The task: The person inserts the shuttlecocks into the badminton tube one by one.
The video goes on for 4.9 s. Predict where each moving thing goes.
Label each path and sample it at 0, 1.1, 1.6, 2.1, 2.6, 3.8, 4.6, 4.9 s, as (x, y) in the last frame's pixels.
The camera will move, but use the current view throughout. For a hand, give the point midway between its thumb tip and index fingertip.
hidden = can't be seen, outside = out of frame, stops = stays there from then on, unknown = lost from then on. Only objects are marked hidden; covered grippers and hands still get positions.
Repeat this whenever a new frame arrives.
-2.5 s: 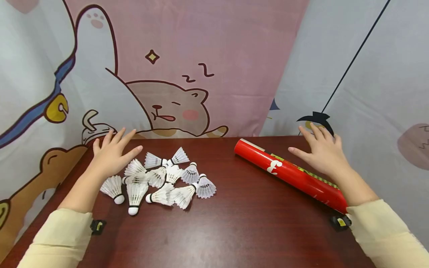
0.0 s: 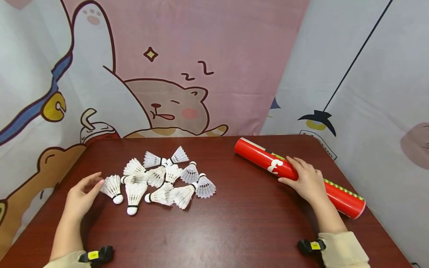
red badminton tube: (296, 175) (296, 176) (296, 174) (294, 171) (293, 170) (292, 174) (287, 175) (286, 175)
white feather shuttlecock: (113, 189) (111, 189) (109, 182) (111, 173) (119, 165) (152, 150) (177, 145) (185, 144)
left hand: (105, 178) (104, 185) (102, 180) (103, 172) (111, 164) (144, 148) (169, 145) (178, 144)
right hand: (288, 168) (290, 170) (291, 169) (290, 168) (290, 169) (293, 175) (289, 178) (288, 179)

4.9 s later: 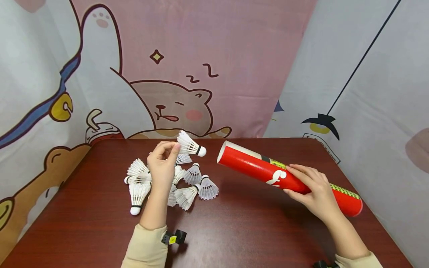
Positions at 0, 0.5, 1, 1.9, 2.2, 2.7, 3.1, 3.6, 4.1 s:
white feather shuttlecock: (190, 145) (202, 149) (210, 151) (217, 153) (217, 154) (216, 158) (215, 160) hidden hidden
left hand: (183, 144) (196, 148) (207, 153) (220, 160) (221, 161) (222, 166) (221, 168) (214, 163) (173, 148)

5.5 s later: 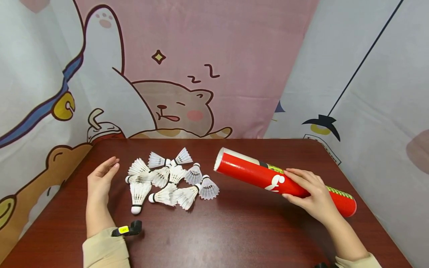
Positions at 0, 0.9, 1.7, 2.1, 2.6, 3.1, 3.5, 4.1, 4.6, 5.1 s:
white feather shuttlecock: (139, 168) (139, 168) (141, 168) (139, 164) (136, 153) (147, 146) (156, 143) (179, 143) (200, 150) (213, 156)
left hand: (121, 161) (134, 167) (134, 167) (132, 163) (128, 153) (138, 146) (148, 143) (170, 144) (192, 150) (209, 158)

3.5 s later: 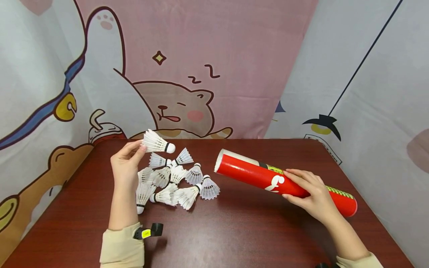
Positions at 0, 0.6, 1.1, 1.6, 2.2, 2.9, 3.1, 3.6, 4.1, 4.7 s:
white feather shuttlecock: (157, 143) (179, 144) (200, 150) (213, 156) (217, 159) (216, 165) (216, 166) hidden hidden hidden
left hand: (149, 143) (171, 144) (192, 150) (209, 158) (220, 166) (222, 174) (222, 175) (216, 170) (183, 160) (148, 169)

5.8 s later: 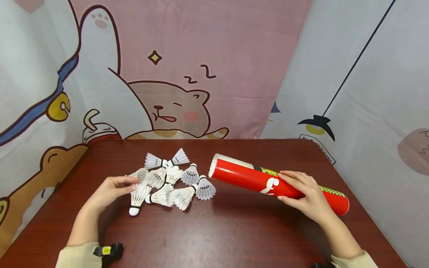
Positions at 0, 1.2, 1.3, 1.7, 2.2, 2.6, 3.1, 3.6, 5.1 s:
white feather shuttlecock: (137, 198) (138, 184) (140, 180) (157, 161) (186, 152) (202, 155) (210, 160) (211, 162) hidden
left hand: (142, 185) (135, 176) (137, 174) (153, 159) (178, 151) (196, 155) (208, 162) (216, 170) (184, 160)

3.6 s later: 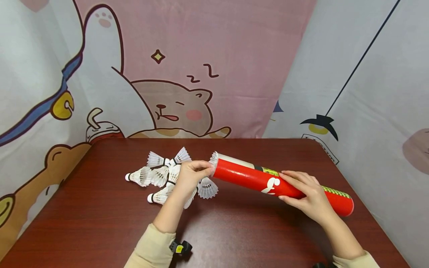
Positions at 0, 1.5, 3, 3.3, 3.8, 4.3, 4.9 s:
white feather shuttlecock: (140, 176) (140, 176) (140, 176) (140, 176) (140, 177) (134, 179) (130, 176)
left hand: (218, 169) (186, 159) (143, 168) (146, 170) (142, 172) (136, 170) (129, 166)

